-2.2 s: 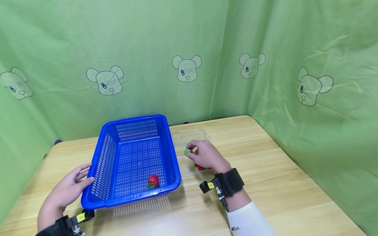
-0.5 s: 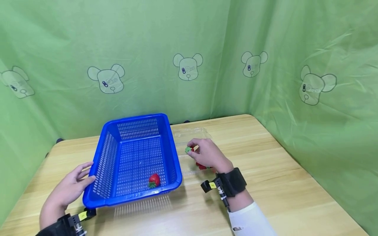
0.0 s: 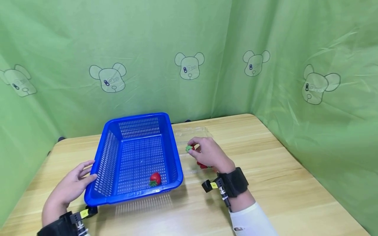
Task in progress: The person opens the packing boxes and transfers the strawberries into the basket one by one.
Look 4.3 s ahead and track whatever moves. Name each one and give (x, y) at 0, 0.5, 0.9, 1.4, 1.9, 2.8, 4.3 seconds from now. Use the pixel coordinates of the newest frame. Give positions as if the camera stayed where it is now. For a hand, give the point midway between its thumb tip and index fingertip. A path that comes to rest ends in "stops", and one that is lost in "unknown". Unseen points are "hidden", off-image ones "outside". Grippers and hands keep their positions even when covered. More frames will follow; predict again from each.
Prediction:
red strawberry with green top: (191, 149) (189, 149) (188, 149) (186, 150) (184, 150) (180, 152) (174, 156)
right hand: (197, 149) (196, 149) (194, 149) (192, 149) (191, 149) (187, 151) (182, 155)

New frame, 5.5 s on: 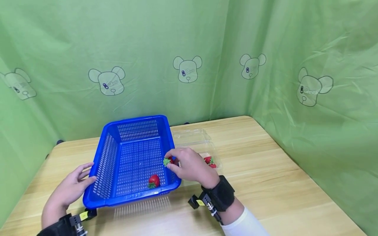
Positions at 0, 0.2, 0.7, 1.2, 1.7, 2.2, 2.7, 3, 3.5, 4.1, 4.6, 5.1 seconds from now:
red strawberry with green top: (169, 161) (168, 163) (167, 165) (166, 166) (165, 169) (164, 170) (165, 180) stops
right hand: (175, 161) (174, 162) (173, 164) (172, 166) (171, 168) (170, 169) (170, 169) (171, 168) (177, 162) (188, 153) (197, 148) (200, 149)

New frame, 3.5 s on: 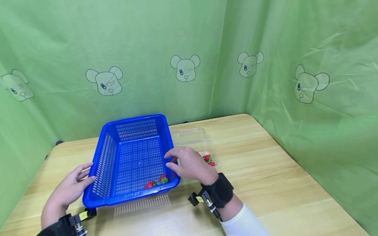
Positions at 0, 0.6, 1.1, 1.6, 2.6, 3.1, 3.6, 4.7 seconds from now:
right hand: (176, 161) (186, 152) (196, 147) (199, 148) (203, 153) (204, 158) stops

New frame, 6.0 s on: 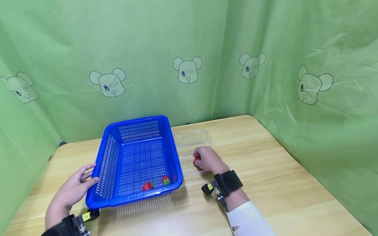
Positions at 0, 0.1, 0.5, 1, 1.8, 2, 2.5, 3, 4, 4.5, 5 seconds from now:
red strawberry with green top: (197, 161) (197, 160) (196, 160) (196, 159) (195, 158) (195, 157) (195, 155) (195, 153) (193, 150) (192, 148) (190, 148)
right hand: (204, 160) (204, 159) (204, 159) (204, 158) (203, 157) (202, 157) (203, 155) (202, 153) (200, 150) stops

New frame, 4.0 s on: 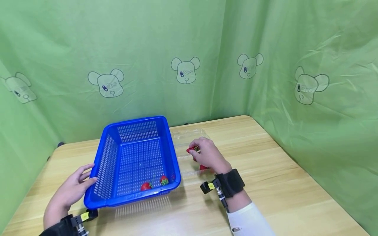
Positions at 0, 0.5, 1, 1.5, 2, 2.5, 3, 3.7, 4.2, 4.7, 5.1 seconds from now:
red strawberry with green top: (191, 150) (190, 148) (188, 148) (187, 147) (186, 147) (184, 147) (182, 148) (180, 150) (177, 151) (174, 154) (172, 154)
right hand: (198, 150) (197, 148) (196, 148) (196, 147) (194, 147) (193, 147) (191, 148) (187, 150) (185, 151) (182, 153) (180, 155)

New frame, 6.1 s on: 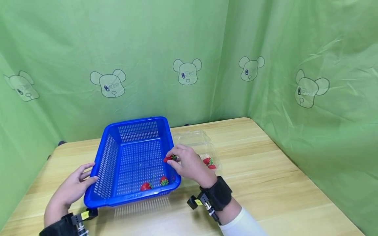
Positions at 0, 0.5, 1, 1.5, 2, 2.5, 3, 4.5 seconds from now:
red strawberry with green top: (169, 159) (167, 162) (168, 162) (167, 162) (167, 164) (150, 185) stops
right hand: (176, 159) (174, 161) (173, 163) (173, 164) (172, 166) (173, 166) (175, 162) (203, 155)

